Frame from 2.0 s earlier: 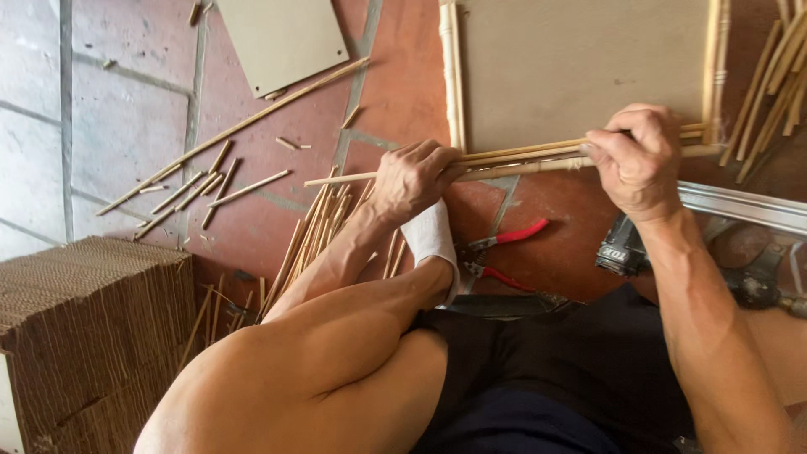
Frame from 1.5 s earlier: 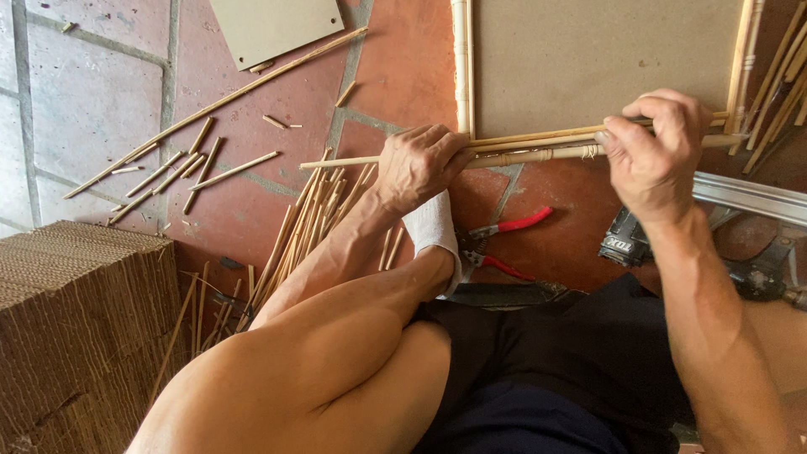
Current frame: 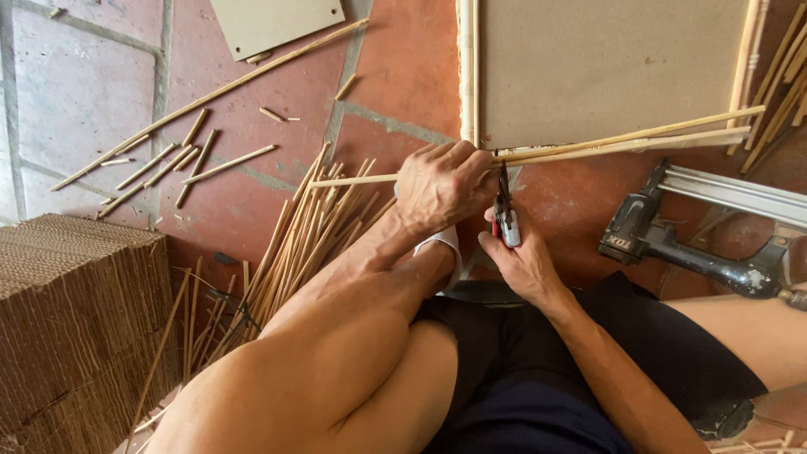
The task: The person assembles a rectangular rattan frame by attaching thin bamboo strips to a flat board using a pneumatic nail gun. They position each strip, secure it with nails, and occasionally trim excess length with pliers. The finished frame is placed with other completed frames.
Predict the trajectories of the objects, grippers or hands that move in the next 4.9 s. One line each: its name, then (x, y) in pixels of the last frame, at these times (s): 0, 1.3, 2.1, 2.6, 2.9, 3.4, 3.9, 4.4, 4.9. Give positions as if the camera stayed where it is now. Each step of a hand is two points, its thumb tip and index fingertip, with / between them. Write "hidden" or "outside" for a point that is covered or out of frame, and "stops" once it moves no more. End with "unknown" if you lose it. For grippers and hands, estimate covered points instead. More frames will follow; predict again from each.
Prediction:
rectangular rattan basket with board base: (608, 69) (605, 46) (605, 46) (590, 26) (586, 45) (601, 29) (580, 33) (593, 26) (593, 29)
red-handled cutting pliers: (504, 212) (512, 238) stops
thin bamboo strip: (593, 141) (643, 190) (666, 63) outside outside outside outside outside outside
left hand: (487, 168)/(478, 171) (388, 120)/(375, 92) (440, 38)/outside outside outside outside outside outside outside
right hand: (482, 235)/(491, 216) (550, 234)/(557, 213) (601, 65)/(605, 51) outside outside outside outside outside/(635, 20) outside

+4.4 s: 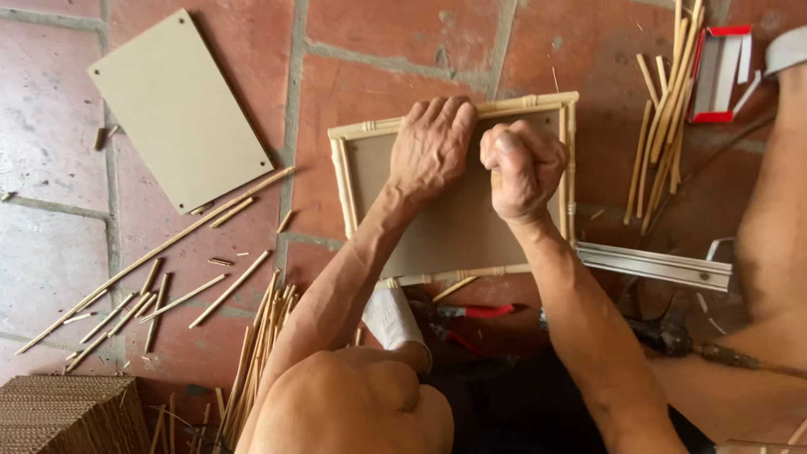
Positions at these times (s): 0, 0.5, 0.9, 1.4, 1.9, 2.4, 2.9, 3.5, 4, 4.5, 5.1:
rectangular rattan basket with board base: (456, 192) (455, 196) (457, 193) (458, 199) (459, 195) (451, 157) (438, 168) (448, 181) (451, 189) (450, 182) (449, 182)
thin bamboo strip: (479, 117) (472, 113) (459, 107) (457, 118) (459, 116) (466, 139) hidden hidden hidden hidden hidden
left hand: (466, 132)/(467, 117) (465, 110)/(462, 94) (449, 140)/(431, 114) (444, 145)/(439, 122) (439, 149)/(438, 123) (444, 145)/(447, 133) (419, 267)/(431, 232) (420, 282)/(427, 257) (423, 274)/(422, 265) (403, 294)/(403, 270) (396, 261)/(384, 239)
right hand: (505, 128)/(500, 158) (498, 96)/(498, 79) (485, 132)/(490, 100) (463, 145)/(488, 111) (476, 140)/(478, 118) (497, 164)/(504, 118) (477, 280)/(483, 276) (456, 236)/(459, 241) (454, 238)/(467, 244) (424, 241)/(409, 243) (430, 242)/(408, 237)

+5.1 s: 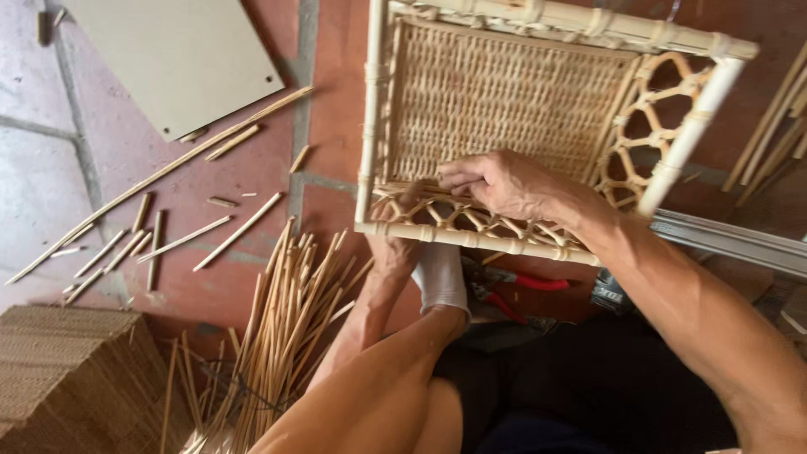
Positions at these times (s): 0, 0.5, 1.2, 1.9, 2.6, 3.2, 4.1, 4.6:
rectangular rattan basket with board base: (523, 120) (508, 125) (516, 125) (532, 126) (524, 139) (525, 140) (529, 139) (535, 134)
pneumatic nail gun: (687, 267) (687, 267) (687, 267) (669, 194) (550, 148) (553, 149) (556, 149) (567, 152)
right hand: (475, 189)/(448, 179) (511, 189)/(492, 200) (644, 314)/(660, 260) (660, 231)/(672, 214) (534, 165)/(550, 169) (539, 161)/(555, 165) (532, 163)/(554, 168) (539, 167)/(567, 171)

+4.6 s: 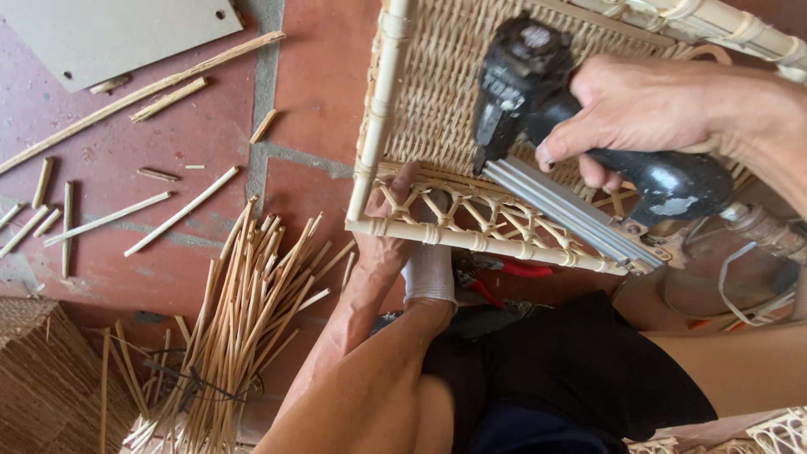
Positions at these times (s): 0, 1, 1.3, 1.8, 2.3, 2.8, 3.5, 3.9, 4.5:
rectangular rattan basket with board base: (536, 113) (534, 116) (533, 117) (536, 115) (512, 106) (596, 32) (542, 73) (483, 11) (482, 90)
pneumatic nail gun: (583, 145) (618, 173) (610, 172) (609, 171) (784, 240) (679, 296) (665, 289) stops
thin bamboo strip: hidden hidden hidden hidden hidden (529, 224) (529, 221) (531, 245) (533, 243)
left hand: (420, 200)/(411, 164) (421, 196)/(410, 168) (422, 196)/(408, 169) (422, 191)/(409, 171) (404, 186)/(401, 170) (435, 116)/(426, 24) outside outside outside
right hand: (545, 156)/(572, 161) (566, 173)/(593, 183) (560, 173)/(584, 183) (564, 172)/(590, 180) (690, 291)/(713, 272) (624, 271)/(635, 246) (546, 215)/(572, 184) (564, 228)/(559, 220) (577, 206)/(565, 204)

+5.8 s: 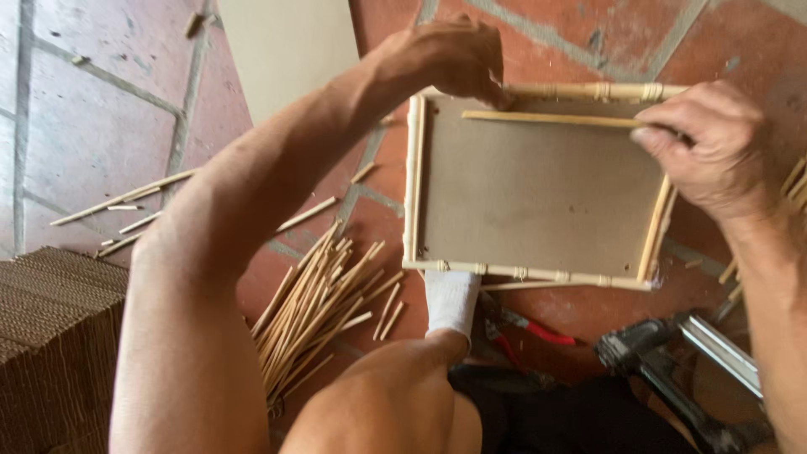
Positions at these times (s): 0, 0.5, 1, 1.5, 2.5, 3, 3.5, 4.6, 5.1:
rectangular rattan basket with board base: (536, 185) (536, 187) (534, 187) (519, 191) (520, 181) (524, 186) (517, 185) stops
pneumatic nail gun: (681, 372) (681, 372) (681, 372) (681, 372) (681, 372) (681, 372) (681, 372) (721, 399) (792, 368)
thin bamboo strip: (567, 120) (545, 99) (553, 102) (547, 107) (575, 98) (567, 118) (574, 115) (564, 114) (560, 115)
left hand: (510, 105)/(475, 101) (515, 100)/(521, 85) (511, 100)/(511, 92) (512, 105)/(506, 100) (530, 88)/(570, 87) (585, 101)/(611, 100) (573, 103)/(612, 95) (598, 103)/(636, 96) (585, 98)/(637, 94)
right hand: (636, 127)/(647, 129) (592, 106)/(603, 107) (544, 119)/(560, 81) (522, 111)/(539, 105) (600, 101)/(601, 84) (652, 72)/(645, 57) (641, 107)/(637, 94) (647, 359)/(672, 326) (735, 362)/(761, 338)

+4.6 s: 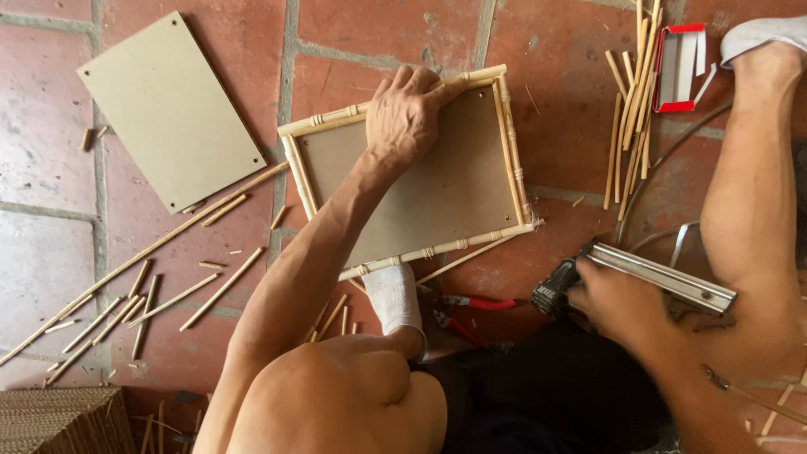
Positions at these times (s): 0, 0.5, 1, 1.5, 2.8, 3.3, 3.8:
pneumatic nail gun: (624, 293) (656, 242) (552, 112) (542, 122) (495, 124) (489, 131) (491, 133)
left hand: (434, 94)/(460, 81) (428, 93)/(465, 79) (435, 105)/(468, 82) (436, 99)/(467, 81) (427, 106)/(444, 93) stops
right hand: (572, 287)/(581, 253) (627, 261)/(638, 233) (544, 161)/(558, 148) (549, 149)/(550, 141) (521, 157)/(523, 142) (530, 153)/(527, 142) (529, 157)/(528, 149)

